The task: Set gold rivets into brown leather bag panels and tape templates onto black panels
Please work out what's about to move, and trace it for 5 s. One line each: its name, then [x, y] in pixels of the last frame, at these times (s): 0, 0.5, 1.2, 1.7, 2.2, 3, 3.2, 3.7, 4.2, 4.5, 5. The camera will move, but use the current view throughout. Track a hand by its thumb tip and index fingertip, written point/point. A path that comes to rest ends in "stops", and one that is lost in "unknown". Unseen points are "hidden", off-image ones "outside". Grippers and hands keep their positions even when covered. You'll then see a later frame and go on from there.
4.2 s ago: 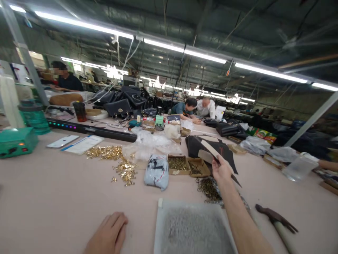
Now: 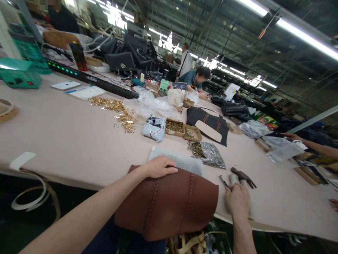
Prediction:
slim metal punch: [225, 183] [216, 170] [203, 168] [203, 167] [199, 168] [193, 168] [189, 170] [183, 170] [178, 169] [176, 169] [181, 166]
left hand: [178, 171]/[173, 175] [178, 171]/[173, 174] [176, 174]/[178, 173] [177, 175]/[179, 173] [177, 175]/[180, 172] [176, 173]/[177, 172] [176, 174]/[175, 173] [172, 174]/[173, 174] [168, 173]/[168, 176] [169, 173]/[171, 176] [160, 175]/[171, 172]
right hand: [228, 187]/[229, 186] [221, 172]/[218, 169] [201, 170]/[202, 168] [202, 171]/[203, 170] [198, 173]/[198, 171] [190, 174]/[190, 172] [186, 175]/[185, 173] [181, 175]/[178, 174] [178, 174]/[175, 174] stops

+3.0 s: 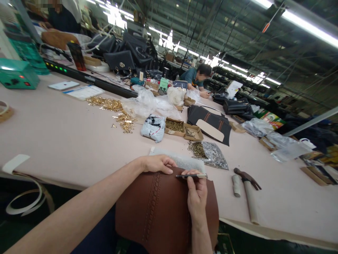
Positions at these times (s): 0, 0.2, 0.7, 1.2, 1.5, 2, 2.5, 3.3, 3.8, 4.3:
brown leather panel with black backing: [168, 210] [168, 207] [167, 208] [167, 210] [167, 212] [165, 211] [165, 209] [178, 195] [169, 199] [166, 206]
slim metal punch: [192, 176] [188, 177] [184, 176] [180, 175] [178, 174] stops
claw hammer: [249, 193] [249, 193] [249, 193] [249, 193] [249, 193] [249, 193] [249, 193] [256, 189] [255, 188] [235, 186]
left hand: [175, 176]/[177, 175] [175, 176]/[175, 175] [171, 177]/[172, 177] [168, 175]/[167, 179] [168, 176]/[171, 179] [159, 178]/[170, 175] [174, 178]/[177, 177] [177, 177]/[177, 178] [176, 177]/[176, 180] [177, 178]/[176, 181]
right hand: [191, 177]/[190, 175] [186, 178]/[184, 176] [181, 178]/[178, 177] [178, 177]/[174, 177] [177, 177]/[173, 177] [177, 176]/[174, 177] [178, 177]/[175, 178] [248, 184]/[252, 182] [246, 184]/[248, 184] [221, 198]/[219, 169]

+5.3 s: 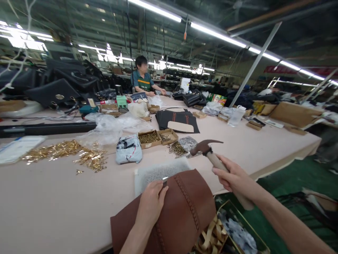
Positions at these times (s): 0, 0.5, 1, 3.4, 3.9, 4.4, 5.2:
slim metal punch: [165, 182] [167, 182] [166, 183] hidden [208, 164] stops
claw hammer: [218, 164] [225, 165] [212, 170] stops
small gold rivet fitting: hidden hidden hidden hidden hidden [172, 187] [167, 193]
left hand: [166, 187]/[167, 190] [167, 193]/[166, 188] [167, 193]/[166, 184] [75, 174]/[77, 173] [124, 174]/[124, 172] [173, 189]/[175, 187] [166, 203]/[157, 190]
right hand: [213, 168]/[210, 156] [221, 164]/[222, 160] [185, 171]/[184, 162] unknown

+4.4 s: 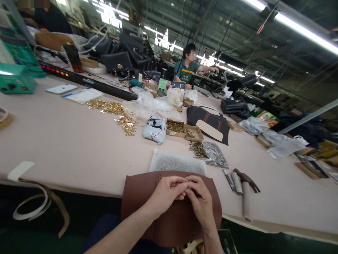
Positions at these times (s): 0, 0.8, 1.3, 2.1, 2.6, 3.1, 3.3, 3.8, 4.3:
brown leather panel with black backing: [171, 209] [172, 210] [172, 208] [173, 206] [173, 206] [173, 208] [172, 212] [171, 206] [106, 139]
small gold rivet fitting: [186, 182] [179, 184] [174, 187] [175, 188] [175, 186] [174, 184] [175, 184] [169, 193] [127, 140]
left hand: [190, 184]/[189, 184] [175, 193]/[170, 176] [175, 193]/[172, 178] [175, 193]/[172, 179] [175, 194]/[172, 179] [176, 190]/[172, 178] [174, 184]/[173, 179] [166, 195]/[165, 186] [115, 142]/[118, 144]
right hand: [187, 188]/[184, 188] [182, 187]/[179, 185] [180, 189]/[174, 188] [180, 189]/[177, 188] [180, 186]/[178, 187] [179, 182]/[180, 186] [180, 181]/[182, 168] [173, 189]/[170, 188] [134, 148]/[134, 145]

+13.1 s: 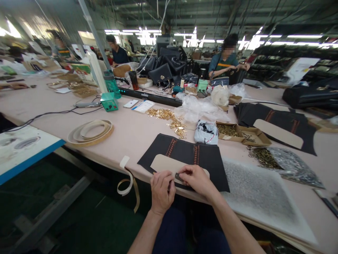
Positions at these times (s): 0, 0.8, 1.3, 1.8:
left hand: [171, 181]/[174, 178] [175, 179]/[178, 173] stops

